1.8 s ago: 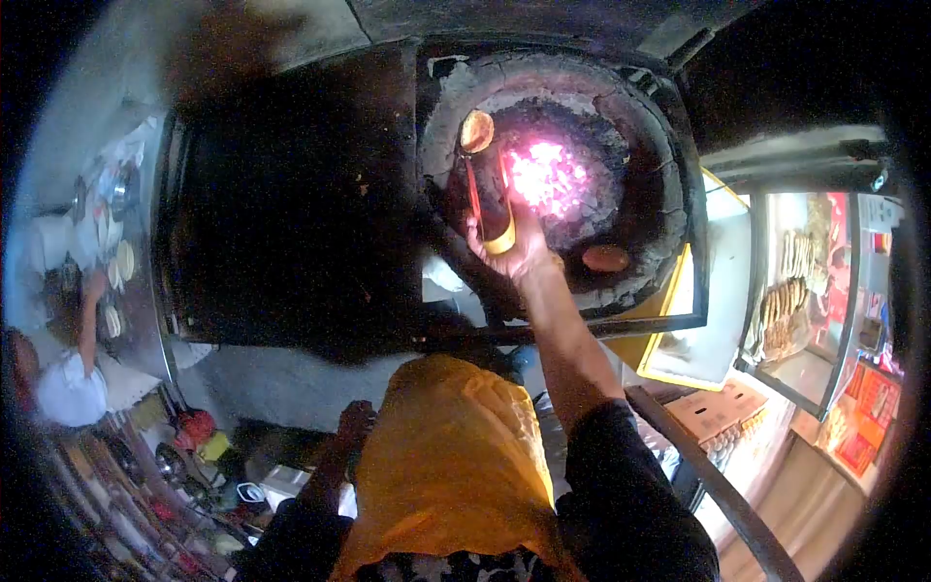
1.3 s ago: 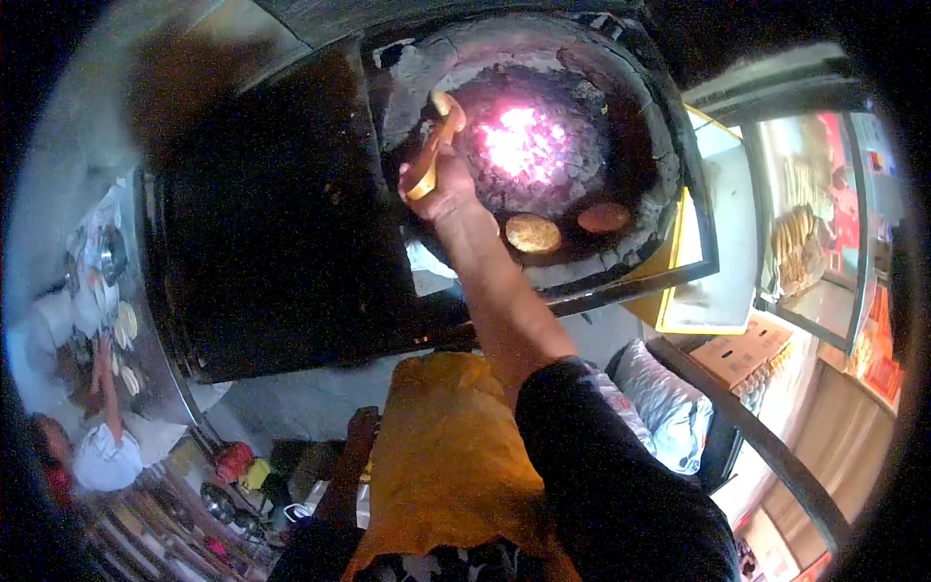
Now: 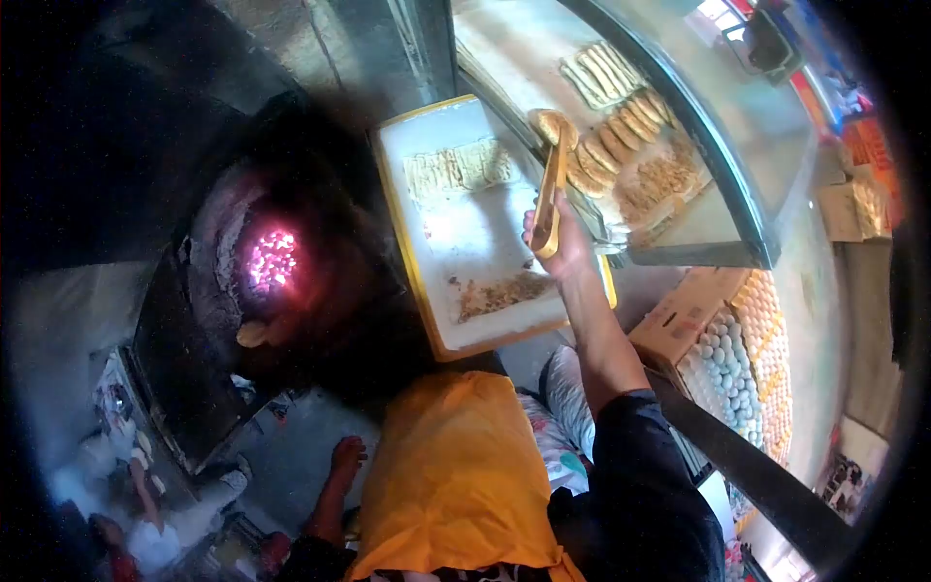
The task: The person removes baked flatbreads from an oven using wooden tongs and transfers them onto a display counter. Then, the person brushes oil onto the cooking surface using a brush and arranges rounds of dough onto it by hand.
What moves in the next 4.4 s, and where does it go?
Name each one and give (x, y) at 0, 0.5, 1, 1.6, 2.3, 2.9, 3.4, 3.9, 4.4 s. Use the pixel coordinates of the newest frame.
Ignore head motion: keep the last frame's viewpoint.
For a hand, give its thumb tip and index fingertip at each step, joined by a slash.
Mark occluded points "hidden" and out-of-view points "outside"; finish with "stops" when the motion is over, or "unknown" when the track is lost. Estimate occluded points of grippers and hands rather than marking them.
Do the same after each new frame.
wooden tongs: (550, 192) (465, 264) (305, 385) (300, 308) (306, 299) (290, 342) (412, 426) (407, 414) (359, 451)
golden baked flatbread: (553, 128) (483, 158) hidden hidden hidden hidden hidden hidden hidden
browned baked flatbread: (260, 323) (260, 323) (260, 323) (273, 312) (302, 308) (315, 302) stops
left hand: (359, 443)/(360, 439) (340, 453)/(342, 455) (300, 454)/(305, 451) (287, 452)/(297, 452) (286, 455)/(295, 455) (289, 454)/(296, 451) (300, 499)/(304, 502) (303, 504)/(307, 502) (221, 480)/(226, 479)
right hand: (562, 193)/(539, 204) (449, 300)/(434, 311) (297, 430)/(298, 412) (265, 335)/(257, 316) (278, 312)/(266, 300) (267, 401)/(269, 368) (412, 453)/(420, 451) (413, 451)/(417, 454) (366, 497)/(374, 495)

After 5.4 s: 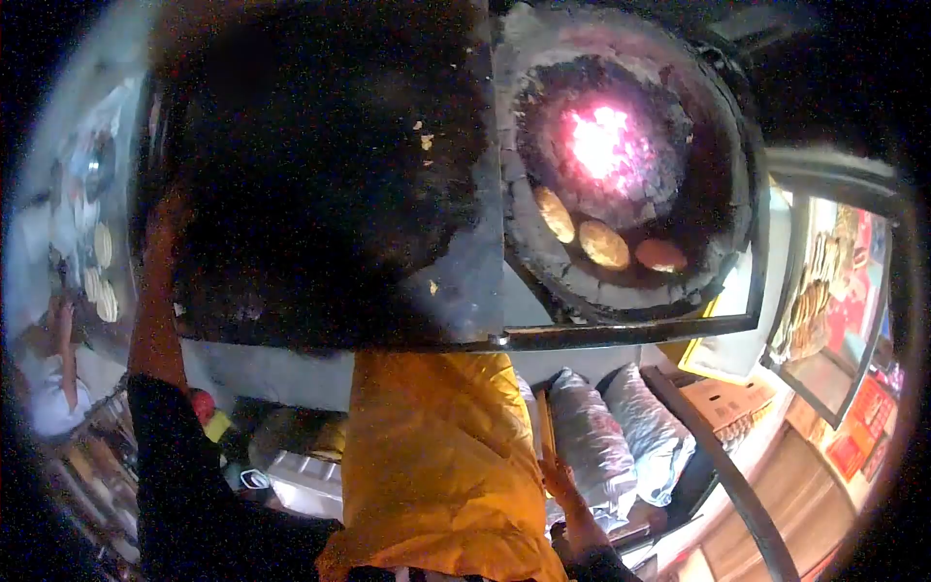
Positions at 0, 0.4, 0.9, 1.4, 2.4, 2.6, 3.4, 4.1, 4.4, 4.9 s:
wooden tongs: (545, 429) (542, 412) (536, 383) (407, 394) (242, 307) stops
black sliding griddle plate: (335, 182) (535, 161) (618, 154) (630, 159) stops
grimy folded rag: (182, 204) (315, 167) (483, 166) stops
steel oil bowl: (99, 163) (99, 163) (99, 163) (99, 163) (99, 163) (99, 163) (99, 163) (98, 281) (124, 354) (240, 455)
orange-handled brush with pale bristles: hidden hidden hidden (103, 154) (103, 154) (103, 154) (103, 154) (103, 278) (129, 356) (234, 452)
dark-handled oil brush: hidden hidden hidden hidden (97, 169) (97, 169) (97, 169) (101, 310) (128, 375) (242, 519)
left hand: (165, 195)/(179, 191) (292, 135)/(327, 153) (481, 155)/(483, 158) (251, 399)/(256, 386) (148, 380)/(153, 371) (106, 349)/(113, 339) (97, 185)/(108, 179) (102, 300)/(110, 295) (117, 339)/(136, 342) (198, 425)/(245, 423)
right hand: (540, 462)/(542, 462) (528, 448)/(530, 444) (535, 424)/(532, 421) (386, 471)/(404, 448) (215, 388)/(228, 371) (194, 378)/(207, 364) (243, 385)/(254, 372) (86, 325)/(100, 295) (124, 405)/(118, 394) (277, 530)/(281, 532)

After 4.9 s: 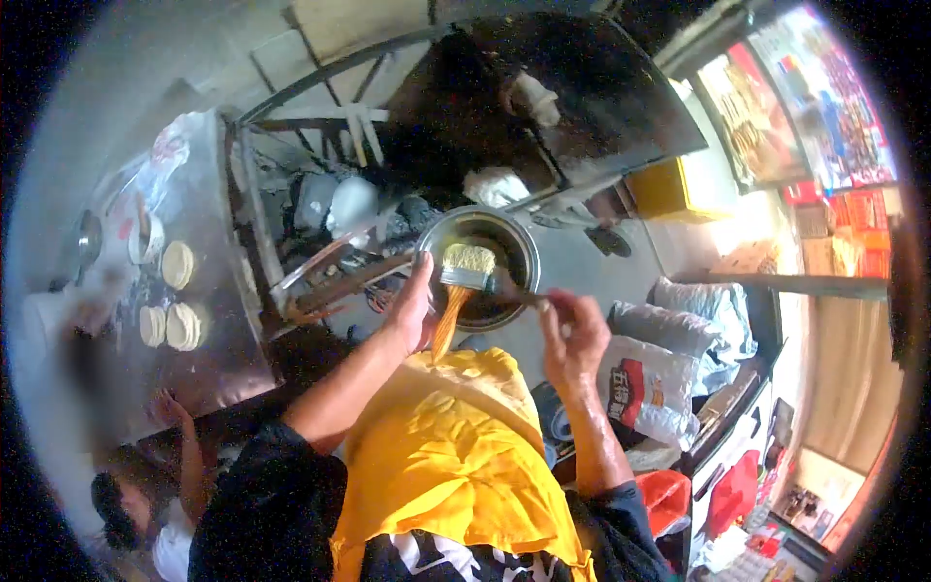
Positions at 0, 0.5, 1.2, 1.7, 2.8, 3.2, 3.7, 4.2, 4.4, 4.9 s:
steel oil bowl: (477, 268) (572, 207) (624, 120) (637, 108) (546, 66) (505, 94) (534, 74) (548, 79) (540, 84) (537, 93)
orange-handled brush with pale bristles: (460, 288) (543, 229) (609, 139) (628, 127) (544, 85) (508, 112) (534, 90) (548, 95) (543, 102) (544, 108)
dark-handled oil brush: (516, 295) (608, 193) (662, 102) (671, 96) (586, 53) (553, 41) (644, 93) (588, 64) (609, 71) (565, 36)
left hand: (429, 251)/(461, 261) (548, 209)/(551, 215) (615, 138)/(612, 144) (631, 125)/(622, 124) (549, 95)/(536, 89) (507, 118)/(498, 129) (536, 98)/(522, 99) (545, 97)/(536, 104) (539, 105)/(533, 115) (539, 114)/(524, 122)
right hand: (546, 307)/(554, 297) (612, 211)/(618, 196) (677, 106)/(675, 106) (679, 96)/(672, 95) (587, 60)/(585, 49) (557, 48)/(558, 49) (647, 101)/(642, 95) (587, 78)/(582, 70) (612, 84)/(605, 80) (565, 39)/(565, 40)

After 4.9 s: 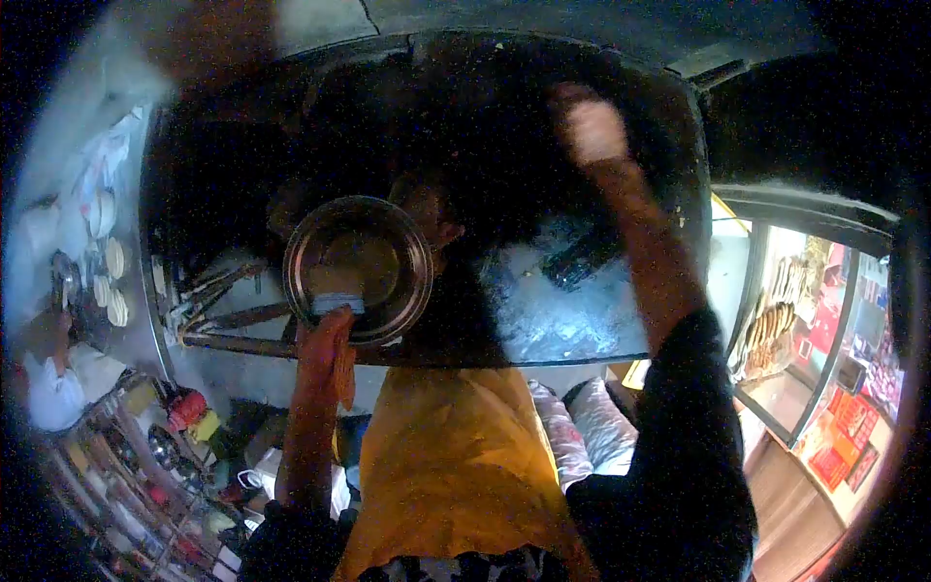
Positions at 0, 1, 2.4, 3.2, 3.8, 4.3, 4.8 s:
steel oil bowl: (358, 271) (377, 259) (391, 251) (377, 257) (286, 425) (148, 413) (110, 249)
orange-handled brush with pale bristles: (339, 316) (351, 304) (365, 291) (333, 287) (263, 442) (152, 432) (110, 263)
dark-handled oil brush: (564, 105) (520, 244) (523, 220) (505, 271) (482, 376) (153, 427) (110, 263)
left hand: (337, 315)/(336, 299) (353, 311)/(353, 293) (359, 289)/(362, 275) (338, 286)/(348, 283) (273, 434)/(278, 405) (168, 426)/(162, 409) (114, 260)/(123, 257)
right hand: (560, 111)/(563, 110) (535, 258)/(532, 240) (529, 238)/(513, 219) (518, 301)/(524, 284) (493, 390)/(506, 374) (179, 450)/(161, 423) (197, 378)/(204, 366)

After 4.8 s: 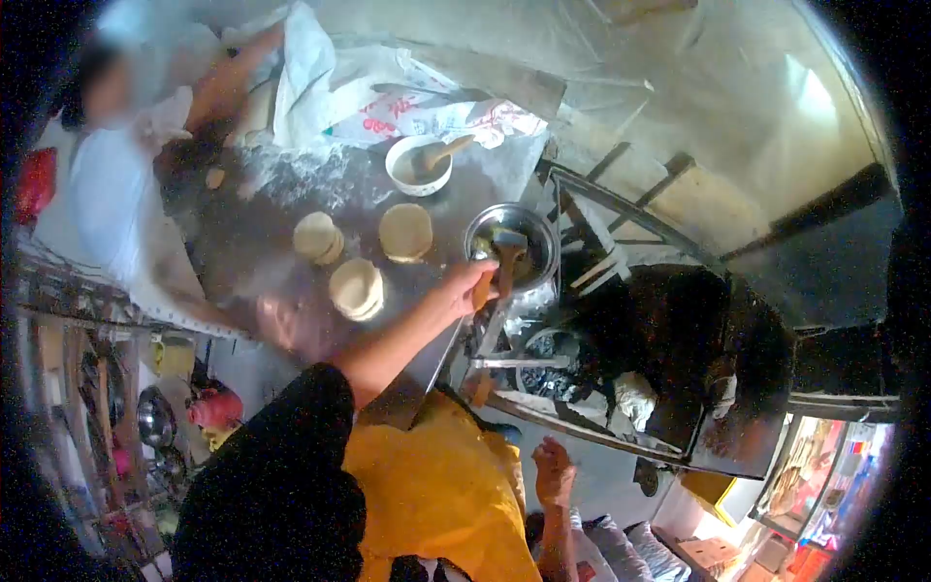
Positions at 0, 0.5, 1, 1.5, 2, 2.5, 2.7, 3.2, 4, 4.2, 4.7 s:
steel oil bowl: (511, 247) (493, 164) stops
orange-handled brush with pale bristles: (495, 262) (486, 184) stops
dark-handled oil brush: (508, 265) (501, 174) stops
round of dough: (406, 231) (406, 231) (408, 232) (414, 235) (529, 401) (679, 456) (722, 445) (744, 416) stops
round of dough: hidden hidden hidden hidden hidden (646, 465) (676, 457) (701, 448) (725, 429) (740, 430) (757, 442)
round of dough: hidden hidden hidden hidden hidden hidden hidden hidden hidden (737, 414) (743, 378)
left hand: (498, 262)/(496, 266) (487, 178)/(484, 179) (397, 220)/(383, 209) (412, 237)/(404, 231) (523, 402)/(544, 370) (672, 443)/(673, 445) (701, 440)/(698, 436) (721, 441)/(724, 428) (744, 411)/(743, 417) (753, 406)/(750, 411) (745, 398)/(752, 386)
right hand: (538, 455)/(545, 444) (541, 458)/(548, 450) (532, 457)/(539, 449) (517, 449)/(526, 438) (556, 391)/(555, 375) (707, 461)/(705, 456) (744, 450)/(740, 449) (724, 446)/(724, 437) (746, 434)/(753, 421) (764, 432)/(767, 426) (773, 451)/(771, 448)

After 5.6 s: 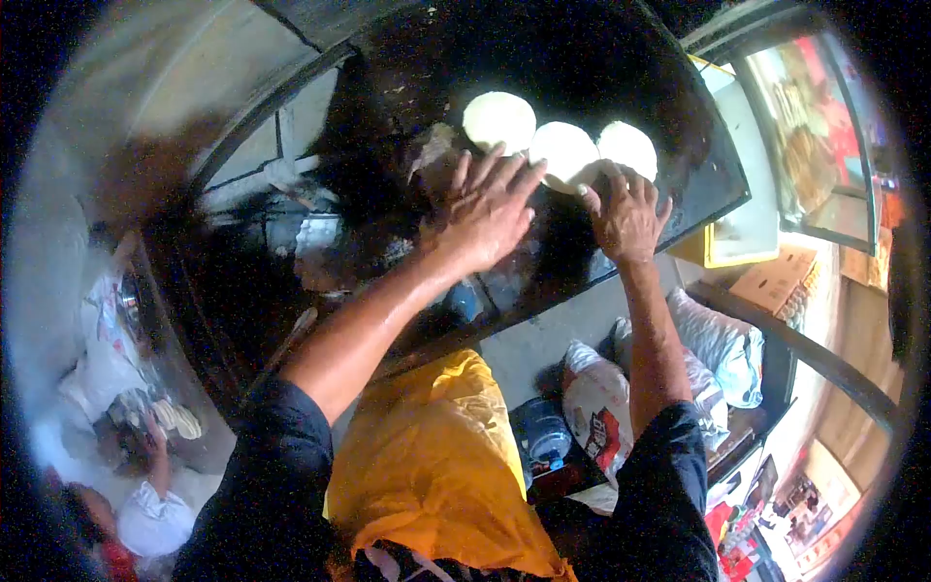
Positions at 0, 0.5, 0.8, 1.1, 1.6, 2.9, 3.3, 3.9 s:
stack of dough rounds: (166, 415) (166, 415) (166, 415) (166, 415) (164, 393) (339, 549) (392, 530) (390, 247)
round of dough: hidden hidden hidden hidden hidden (354, 539) (408, 515) (469, 151)
left hand: (527, 210)/(541, 164) (292, 396)/(292, 374) (183, 439)/(187, 434) (173, 423)/(177, 419) (170, 388)/(170, 381) (290, 493)/(351, 495) (348, 465)/(415, 461) (353, 214)/(414, 195)
right hand: (586, 191)/(619, 163) (451, 226)/(473, 190) (271, 407)/(272, 387) (251, 442)/(256, 431) (254, 444)/(253, 433) (358, 539)/(367, 513) (436, 507)/(463, 473) (521, 139)/(529, 130)

